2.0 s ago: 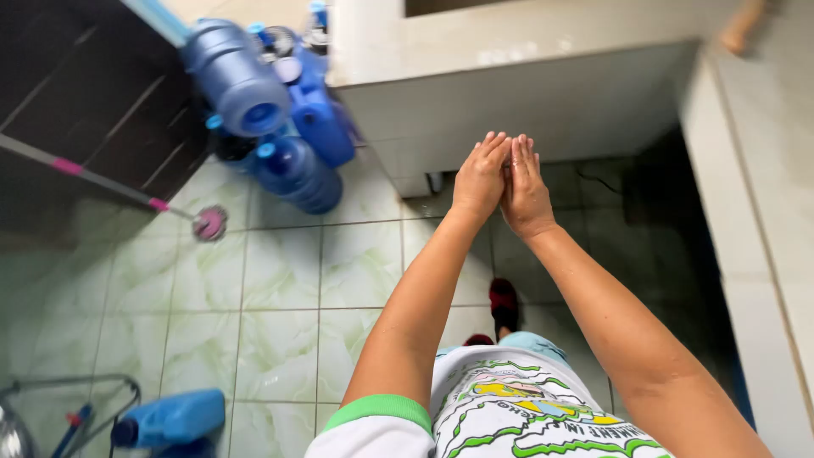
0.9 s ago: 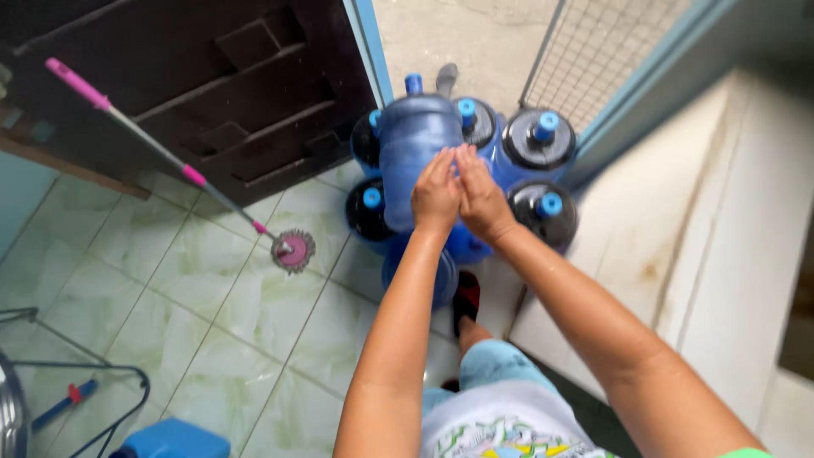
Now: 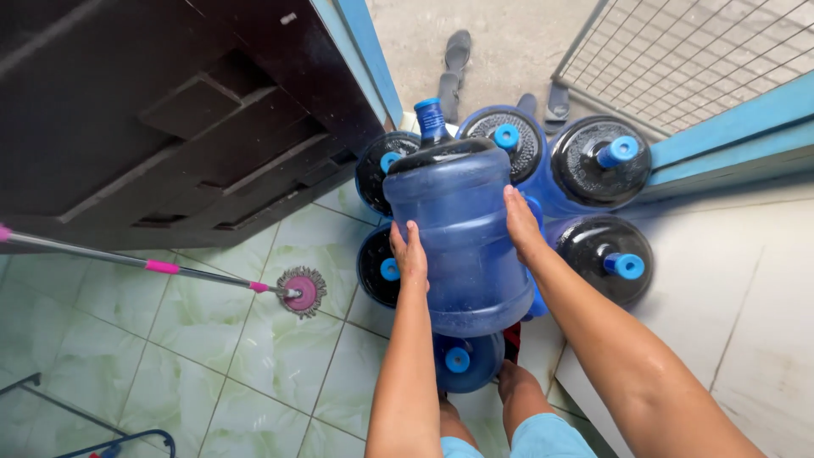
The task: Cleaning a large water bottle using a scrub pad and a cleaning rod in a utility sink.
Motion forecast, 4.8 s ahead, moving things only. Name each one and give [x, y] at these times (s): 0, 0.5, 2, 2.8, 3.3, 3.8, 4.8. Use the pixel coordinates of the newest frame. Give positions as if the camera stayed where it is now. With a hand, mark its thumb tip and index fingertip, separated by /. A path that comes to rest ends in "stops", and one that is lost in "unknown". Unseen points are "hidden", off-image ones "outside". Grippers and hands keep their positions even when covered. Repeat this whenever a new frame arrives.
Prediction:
large blue water bottle with black top: [460, 235] [718, 186] hidden outside outside outside outside
blue bottle cap: [427, 108] hidden hidden outside outside outside outside
left hand: [409, 223]/[393, 221] [700, 399]/[628, 267] unknown
right hand: [510, 188]/[513, 188] outside outside outside outside outside outside

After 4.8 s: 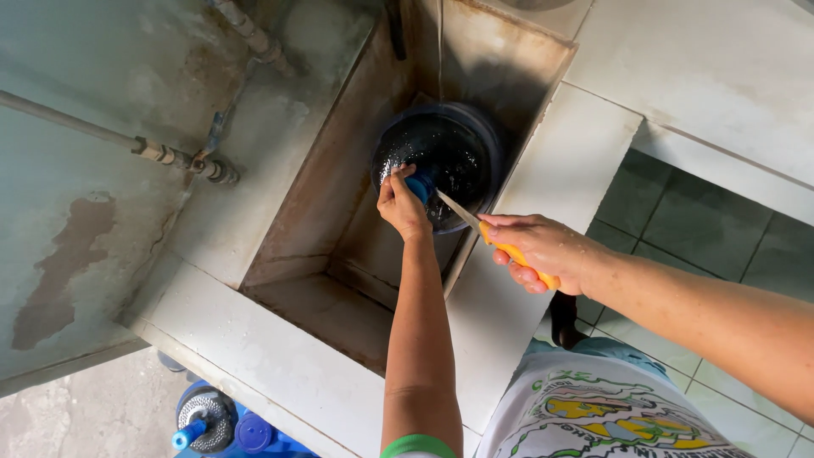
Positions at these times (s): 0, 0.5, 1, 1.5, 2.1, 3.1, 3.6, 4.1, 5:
large blue water bottle with black top: [439, 165] [434, 166] [435, 166] [443, 150] [448, 141] [525, 62] [525, 62] [484, 108] [449, 92]
orange-handled knife: [487, 230] [487, 239] [490, 239] [465, 230] [514, 197] [602, 97] [645, 49] stops
blue bottle cap: [416, 188] [413, 188] [414, 190] [432, 170] [436, 154] [526, 18] [526, 18] [514, 10] outside
left hand: [393, 169]/[408, 168] [391, 169]/[408, 167] [392, 170]/[409, 169] [409, 152]/[423, 156] [411, 129]/[423, 147] outside outside [447, 58]/[440, 66] [477, 61]/[441, 53]
right hand: [489, 230]/[474, 220] [494, 234]/[474, 230] [497, 235]/[482, 242] [456, 233]/[450, 227] [520, 207]/[498, 187] [667, 6]/outside outside [460, 51]/[453, 44] outside

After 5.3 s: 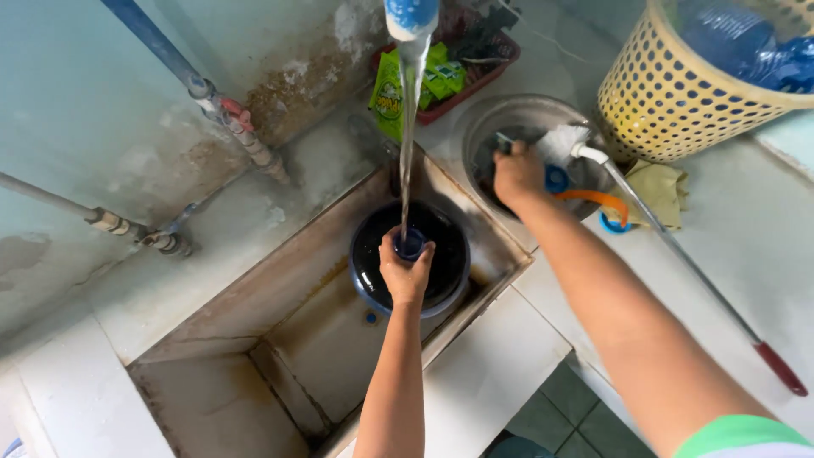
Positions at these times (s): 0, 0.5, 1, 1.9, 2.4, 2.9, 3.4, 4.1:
large blue water bottle with black top: [410, 258] [374, 288] [354, 307] [343, 318] [348, 303] [343, 302] [334, 309] [355, 302]
steel wool scrub pad: [499, 165] [526, 153] [317, 297] [324, 278] [336, 242] [346, 251] [358, 263] [336, 261]
left hand: [430, 244]/[404, 231] [309, 274]/[296, 285] [285, 305]/[275, 313] [306, 292]/[292, 302] [305, 299]/[284, 300] [306, 294]/[286, 298] [314, 280]/[294, 288] [333, 287]/[306, 287]
right hand: [495, 174]/[500, 155] [530, 135]/[517, 124] [317, 326]/[297, 300] [331, 285]/[318, 268] [339, 249]/[327, 246] [352, 262]/[338, 258] [351, 308]/[340, 297] [337, 274]/[330, 264]

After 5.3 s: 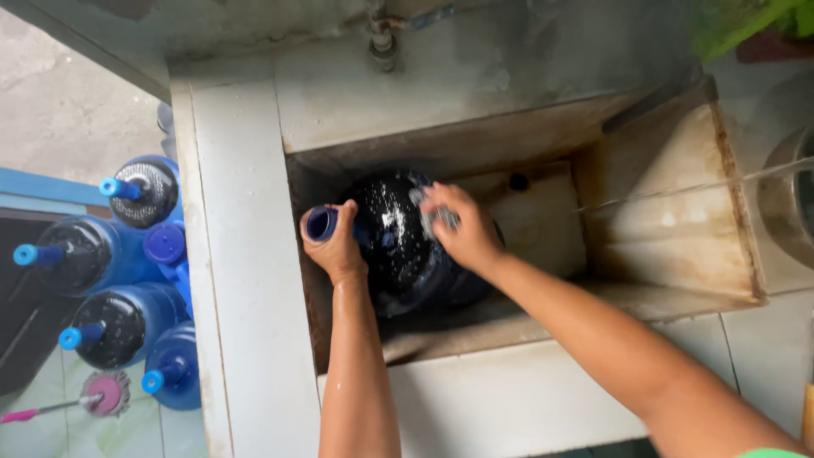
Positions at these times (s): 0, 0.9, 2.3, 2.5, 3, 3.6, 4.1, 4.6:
large blue water bottle with black top: [407, 242] [424, 241] [429, 235] [430, 231] [425, 224] [433, 228] [434, 228] [445, 223]
steel wool scrub pad: [435, 214] [447, 191] [448, 167] [503, 194] [482, 213] [475, 180] [470, 175] [488, 167]
left hand: [351, 205]/[329, 209] [359, 202]/[344, 204] [371, 200]/[352, 192] [371, 203]/[350, 190] [362, 188]/[346, 191] [384, 199]/[361, 188] [392, 206]/[368, 188] [435, 207]/[407, 192]
right hand: [436, 217]/[424, 207] [453, 189]/[458, 177] [444, 163]/[457, 150] [488, 188]/[490, 184] [475, 211]/[480, 193] [470, 186]/[466, 176] [468, 184]/[467, 186] [493, 172]/[486, 176]

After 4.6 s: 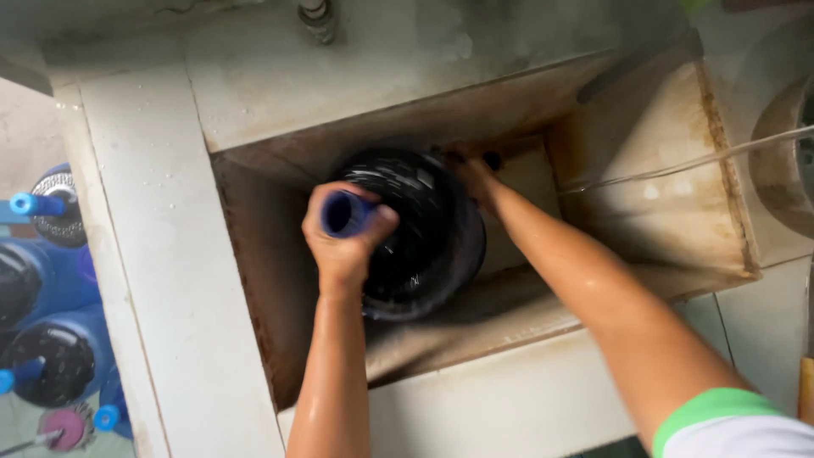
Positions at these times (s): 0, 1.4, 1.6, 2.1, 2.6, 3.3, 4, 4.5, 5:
large blue water bottle with black top: [404, 234] [455, 224] [452, 229] [443, 230] [459, 241] [466, 248] [460, 241] [451, 243] [465, 239]
steel wool scrub pad: [452, 159] [488, 201] [475, 171] [443, 160] [797, 128] outside [440, 227] [476, 230] [559, 159]
left hand: [392, 217]/[359, 203] [446, 184]/[424, 167] [431, 187]/[421, 173] [418, 190]/[410, 184] [427, 209]/[413, 192] [448, 217]/[416, 181] [395, 201]/[384, 187] [425, 203]/[382, 185] [401, 195]/[368, 202]
right hand: [458, 165]/[451, 169] [484, 222]/[474, 203] [464, 177]/[461, 162] [440, 178]/[440, 169] [779, 132]/[788, 97] outside [446, 246]/[426, 225] [477, 243]/[457, 222] [531, 179]/[550, 150]

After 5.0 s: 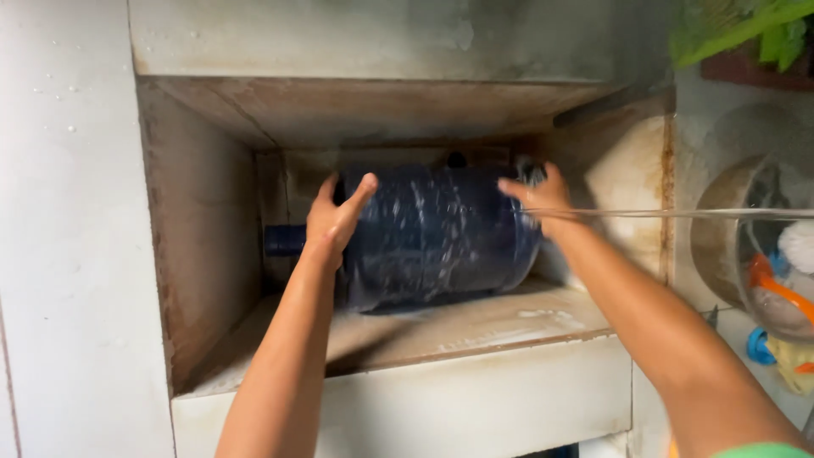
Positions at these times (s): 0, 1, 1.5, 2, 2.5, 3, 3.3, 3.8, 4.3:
large blue water bottle with black top: [426, 237] [410, 233] [412, 241] [418, 241] [417, 241] [425, 246] [420, 240] stops
steel wool scrub pad: [530, 178] [455, 159] [413, 168] [385, 170] [389, 173] [476, 164] [525, 200] [476, 174] [489, 177]
left hand: [373, 179]/[333, 177] [405, 211]/[377, 179] [376, 192]/[371, 180] [339, 181]/[341, 187] [360, 182]/[341, 180] [377, 196]/[336, 175] [357, 186]/[327, 188] [395, 208]/[371, 175] [385, 185]/[366, 160]
right hand: [501, 191]/[524, 167] [440, 160]/[448, 154] [401, 179]/[400, 162] [375, 182]/[380, 164] [382, 190]/[382, 173] [459, 175]/[472, 152] [501, 218]/[521, 179] [469, 193]/[478, 173] [474, 183]/[487, 165]

